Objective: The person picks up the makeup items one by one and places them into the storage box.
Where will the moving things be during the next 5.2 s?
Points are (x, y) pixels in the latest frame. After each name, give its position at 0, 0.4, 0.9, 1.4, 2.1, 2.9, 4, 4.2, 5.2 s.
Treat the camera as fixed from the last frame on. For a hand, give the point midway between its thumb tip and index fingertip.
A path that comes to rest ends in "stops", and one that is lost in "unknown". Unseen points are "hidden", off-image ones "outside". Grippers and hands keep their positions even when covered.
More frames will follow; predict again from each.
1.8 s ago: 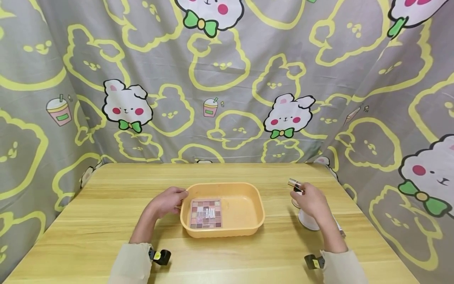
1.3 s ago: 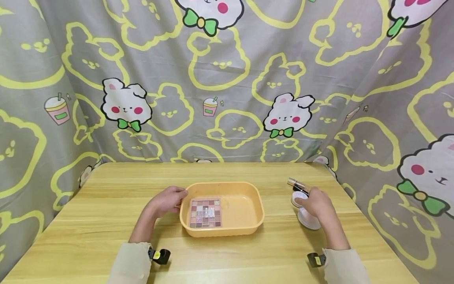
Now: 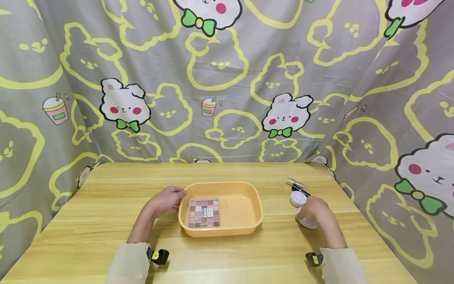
round pink blush compact: (308, 219) (308, 219) (306, 220) (305, 220) (305, 219) (305, 220) (302, 213) (298, 209) (286, 200)
right hand: (305, 215) (304, 213) (303, 215) (302, 215) (302, 216) (302, 216) (300, 210) (297, 203) (286, 195)

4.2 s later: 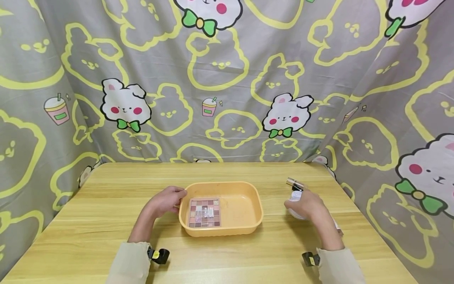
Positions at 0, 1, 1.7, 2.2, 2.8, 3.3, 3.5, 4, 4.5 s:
round pink blush compact: (299, 209) (287, 200) (276, 196) (267, 192) (253, 192) (241, 198) (237, 202) (233, 212) (232, 215)
right hand: (297, 203) (286, 195) (276, 196) (266, 190) (251, 193) (238, 200) (234, 203) (231, 213) (228, 219)

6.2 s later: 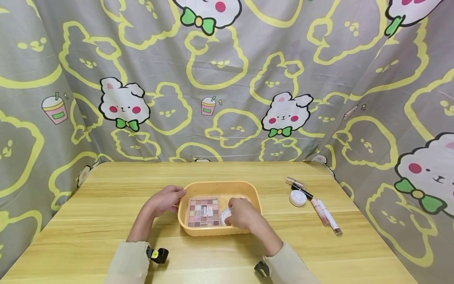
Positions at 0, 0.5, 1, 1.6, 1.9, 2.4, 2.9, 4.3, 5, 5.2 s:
right hand: (228, 217) (228, 215) (228, 213) (228, 212) (228, 212) (227, 212) (230, 202) (257, 182) (273, 177) (276, 177)

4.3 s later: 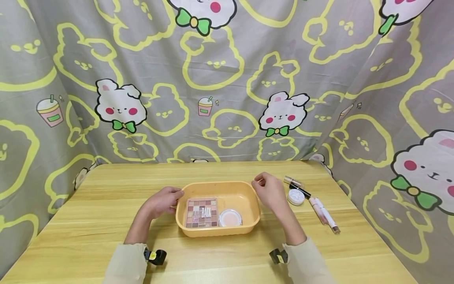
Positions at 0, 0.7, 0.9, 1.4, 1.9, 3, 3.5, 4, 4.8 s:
right hand: (254, 182) (270, 177) (273, 176) (280, 176) (286, 178) (293, 189) (293, 193) (295, 197) (298, 199)

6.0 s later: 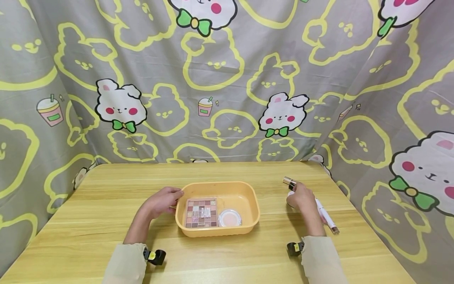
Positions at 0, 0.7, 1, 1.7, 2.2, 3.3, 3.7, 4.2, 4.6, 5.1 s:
small white round powder jar: (295, 198) (295, 198) (295, 197) (293, 193) (291, 191) (279, 187) (275, 187) (270, 185) (264, 183) (259, 183)
right hand: (296, 198) (296, 198) (295, 197) (293, 193) (290, 191) (277, 186) (273, 185) (268, 184) (262, 183) (256, 181)

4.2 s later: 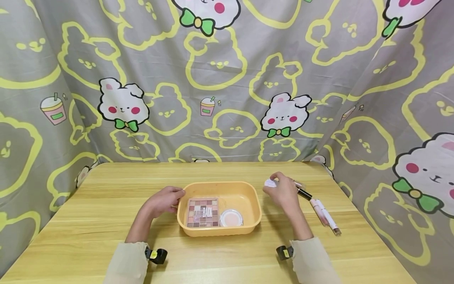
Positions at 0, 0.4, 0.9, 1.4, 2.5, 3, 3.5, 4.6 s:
small white round powder jar: (272, 185) (266, 184) (261, 183) (252, 184) (240, 191) (238, 194) (237, 194) (234, 197)
right hand: (270, 184) (264, 183) (258, 182) (249, 183) (235, 193) (235, 195) (234, 195) (230, 200)

